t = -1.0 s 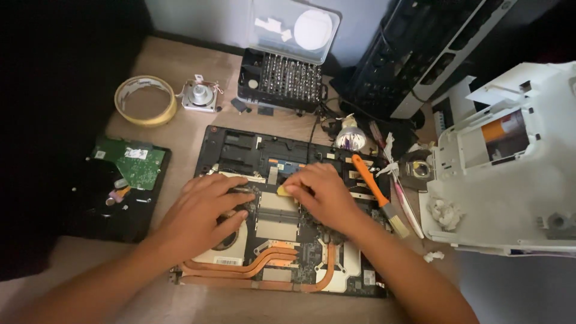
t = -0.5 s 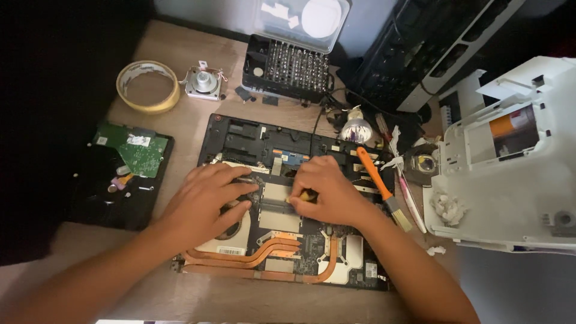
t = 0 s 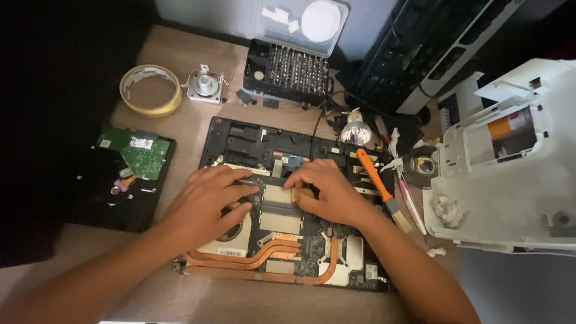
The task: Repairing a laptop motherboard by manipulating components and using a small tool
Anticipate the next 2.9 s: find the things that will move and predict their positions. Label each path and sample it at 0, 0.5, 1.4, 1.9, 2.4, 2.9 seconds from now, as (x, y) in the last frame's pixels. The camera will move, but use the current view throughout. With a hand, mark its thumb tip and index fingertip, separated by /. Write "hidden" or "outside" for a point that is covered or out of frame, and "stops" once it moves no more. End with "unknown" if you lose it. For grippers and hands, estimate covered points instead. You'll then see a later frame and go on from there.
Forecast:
small yellow plastic pry pick: (303, 194) (301, 196) (292, 189) (284, 191) (287, 184) (279, 196)
right hand: (297, 195)/(289, 188) (295, 202)/(293, 196) (286, 190)/(284, 185) (285, 193)/(286, 188) (289, 188)/(289, 185) (282, 200)/(279, 196)

